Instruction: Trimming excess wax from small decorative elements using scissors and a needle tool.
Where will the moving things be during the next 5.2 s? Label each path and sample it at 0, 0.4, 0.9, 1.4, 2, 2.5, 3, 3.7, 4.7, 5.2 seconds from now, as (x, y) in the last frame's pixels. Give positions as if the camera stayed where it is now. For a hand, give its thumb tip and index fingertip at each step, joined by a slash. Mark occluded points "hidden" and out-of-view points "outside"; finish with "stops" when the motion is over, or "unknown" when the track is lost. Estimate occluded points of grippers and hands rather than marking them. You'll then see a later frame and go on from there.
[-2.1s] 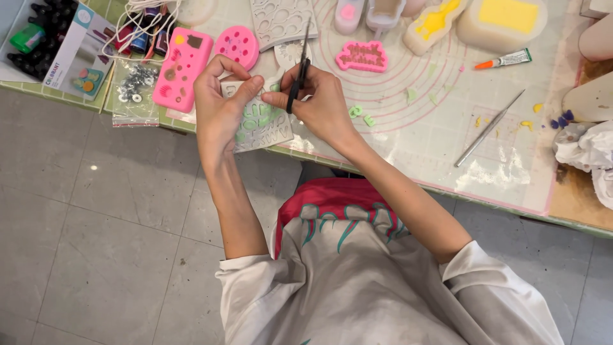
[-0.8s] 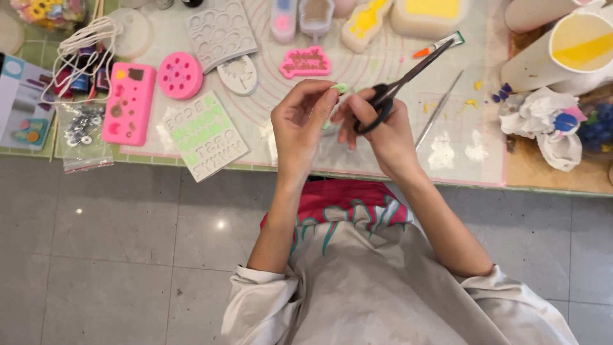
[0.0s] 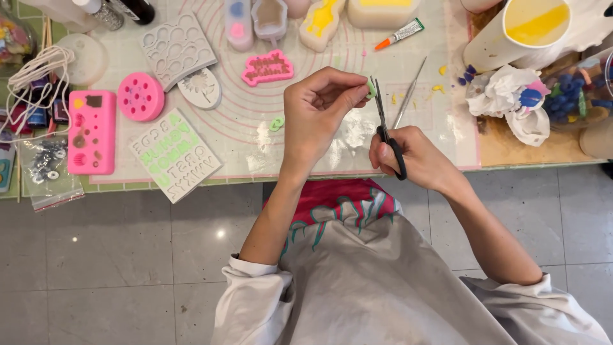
black-handled scissors: (382, 119) (387, 118) (426, 108) (371, 109) (224, 112) (229, 93) (250, 81) (317, 72) (218, 107) (179, 115)
grey silicone alphabet mold: (175, 155) (175, 155) (175, 155) (183, 152) (183, 159) (195, 150) (213, 147) (197, 157) stops
small green wax letter: (371, 89) (380, 88) (288, 128) stops
small green wax letter: hidden hidden hidden hidden hidden hidden (220, 124) (275, 123) stops
left hand: (363, 90)/(363, 82) (371, 88)/(373, 81) (296, 94)/(293, 88) (169, 120)/(166, 112) (163, 122)/(151, 99) (186, 116)/(175, 88) (200, 105)/(180, 86) (274, 123)/(271, 119) (162, 153)/(159, 144) (166, 136)/(152, 131)
right hand: (378, 148)/(383, 168) (377, 144)/(391, 168) (405, 123)/(404, 162) (346, 135)/(357, 162) (209, 147)/(205, 144) (199, 127)/(212, 132) (229, 113)/(232, 120) (290, 107)/(291, 112) (208, 144)/(208, 142) (174, 155)/(199, 150)

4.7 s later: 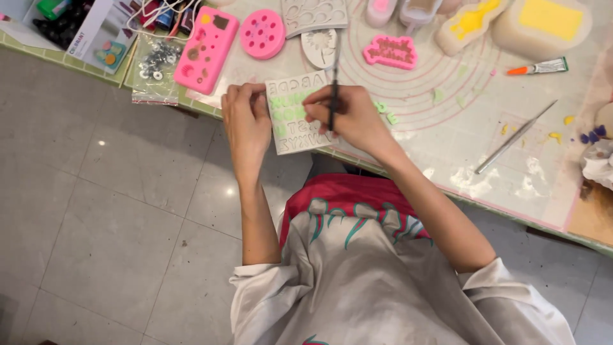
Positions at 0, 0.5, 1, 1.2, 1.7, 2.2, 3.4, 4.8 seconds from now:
black-handled scissors: (335, 77) (301, 70) (276, 93) (282, 90) (393, 74) (491, 113) (503, 150) (312, 69)
small green wax letter: hidden hidden hidden hidden (355, 102) (472, 129) (512, 117) (370, 101)
left hand: (260, 99)/(260, 90) (274, 84)/(263, 75) (269, 83)/(253, 72) (267, 84)/(250, 72) (349, 106)/(356, 85) (461, 133)/(469, 123) (489, 120)/(492, 117) (282, 89)/(267, 72)
right hand: (312, 106)/(308, 105) (281, 104)/(300, 109) (293, 106)/(299, 96) (296, 106)/(300, 98) (369, 94)/(368, 106) (466, 130)/(452, 149) (497, 162)/(458, 186) (291, 105)/(303, 102)

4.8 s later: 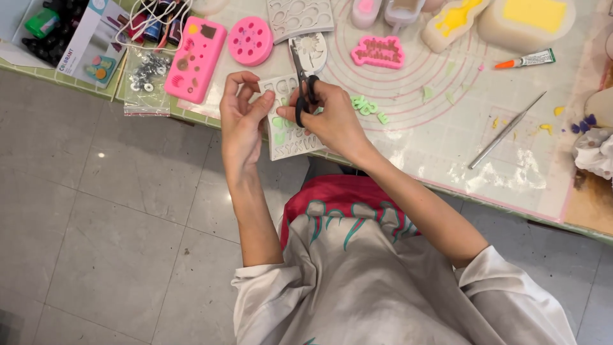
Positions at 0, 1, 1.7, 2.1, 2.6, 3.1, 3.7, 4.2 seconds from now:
black-handled scissors: (301, 74) (401, 76) (303, 94) (304, 74) (371, 71) (436, 114) (451, 133) (453, 135)
small green wax letter: hidden hidden (291, 102) (318, 100) (354, 99) (394, 97) (457, 101) (460, 102)
left hand: (272, 95)/(256, 79) (275, 95)/(264, 71) (283, 91)/(267, 63) (283, 90)/(269, 69) (314, 94)/(308, 85) (386, 98)/(391, 92) (448, 97)/(449, 95) (454, 97)/(452, 97)
right hand: (282, 110)/(293, 107) (377, 99)/(380, 108) (295, 114)/(307, 116) (296, 106)/(313, 109) (345, 102)/(343, 98) (426, 136)/(403, 145) (448, 163)/(428, 176) (447, 162)/(440, 182)

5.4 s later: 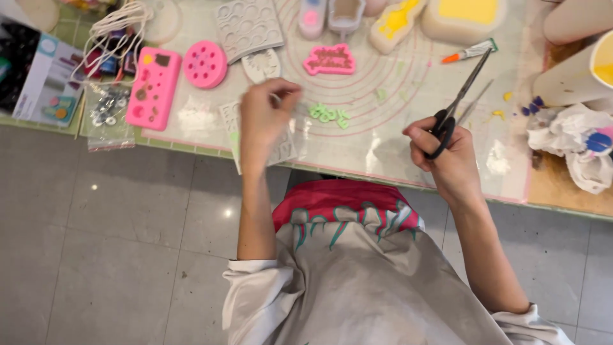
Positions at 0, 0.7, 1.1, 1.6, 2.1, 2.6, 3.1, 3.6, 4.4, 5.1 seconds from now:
black-handled scissors: (453, 105) (278, 81) (289, 72) (283, 111) (327, 124) (271, 111) (283, 95) (346, 59) (359, 72) (436, 81)
grey silicone alphabet mold: (261, 132) (257, 125) (265, 123) (266, 122) (266, 121) (266, 119) (273, 122) stops
small green wax letter: hidden hidden hidden hidden hidden hidden hidden (309, 92) (332, 108) (341, 113)
left hand: (294, 95)/(294, 89) (250, 94)/(232, 86) (260, 89)/(242, 80) (255, 86)/(239, 81) (269, 106)/(253, 85) (267, 101)/(245, 77) (270, 103)/(253, 78) (264, 101)/(255, 81) (279, 92)/(266, 76) (339, 124)/(337, 117)
right hand: (415, 130)/(409, 133) (261, 118)/(270, 114) (268, 117)/(284, 116) (284, 120)/(278, 104) (354, 119)/(336, 102) (294, 119)/(283, 100) (287, 108)/(293, 108) (319, 90)/(314, 85) (342, 102)/(341, 97) (413, 106)/(411, 93)

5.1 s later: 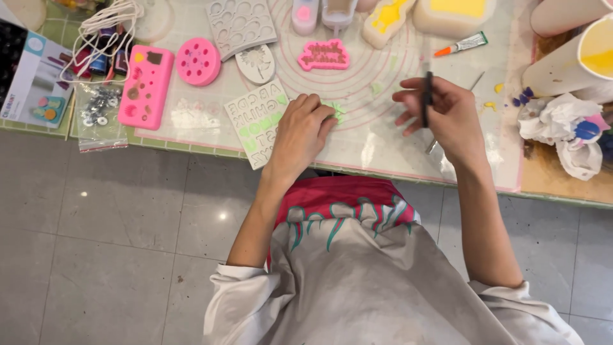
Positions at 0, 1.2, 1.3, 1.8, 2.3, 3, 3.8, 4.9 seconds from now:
black-handled scissors: (428, 77) (421, 121) (423, 122) (444, 132) (457, 145) (443, 125) (269, 95) (383, 61)
grey silicone alphabet mold: (262, 124) (262, 124) (262, 124) (262, 124) (262, 124) (275, 128) (267, 123) (254, 126)
small green wax letter: (335, 111) (426, 91) (427, 91) (448, 99) (457, 116) (327, 112) hidden hidden
small green wax letter: (282, 99) (282, 99) (282, 99) (282, 99) (282, 99) hidden hidden (336, 83)
left hand: (333, 123)/(331, 115) (419, 90)/(414, 89) (420, 90)/(415, 89) (442, 95)/(442, 91) (454, 111)/(452, 106) (289, 84)/(290, 78) (271, 88)/(267, 92) (331, 97)/(329, 82)
right hand: (407, 102)/(403, 89) (414, 145)/(397, 159) (414, 145)/(401, 162) (440, 156)/(428, 181) (459, 173)/(451, 199) (427, 143)/(420, 167) (286, 107)/(287, 89) (349, 86)/(343, 82)

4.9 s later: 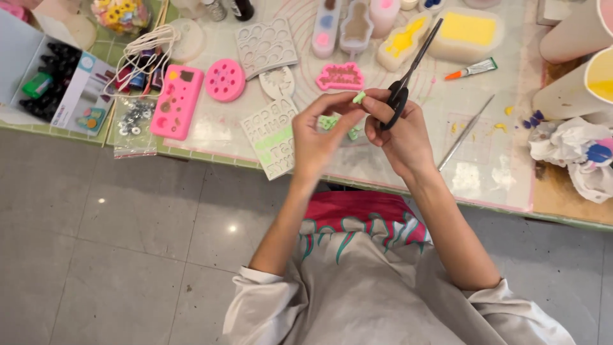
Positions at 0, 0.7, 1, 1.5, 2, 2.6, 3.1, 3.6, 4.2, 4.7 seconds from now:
black-handled scissors: (405, 80) (423, 140) (434, 141) (454, 149) (477, 152) (453, 157) (451, 157) (453, 157) (457, 163) (478, 169)
small green wax letter: (359, 98) (423, 108) (438, 110) (462, 118) (470, 117) (458, 109) (466, 114) (461, 115) (458, 112) (472, 127)
left hand: (354, 110)/(353, 96) (412, 109)/(416, 106) (429, 111)/(431, 110) (452, 117)/(454, 118) (460, 119)/(473, 102) (445, 110)/(450, 105) (450, 116)/(454, 109) (447, 115)/(449, 108) (445, 107)/(451, 100) (471, 116)/(473, 120)
right hand: (372, 101)/(366, 97) (427, 171)/(399, 183) (431, 171)/(411, 184) (443, 175)/(436, 199) (463, 172)/(447, 201) (441, 179)/(430, 200) (431, 178)/(438, 198) (435, 181)/(444, 206) (448, 195)/(460, 209) (473, 200)/(506, 207)

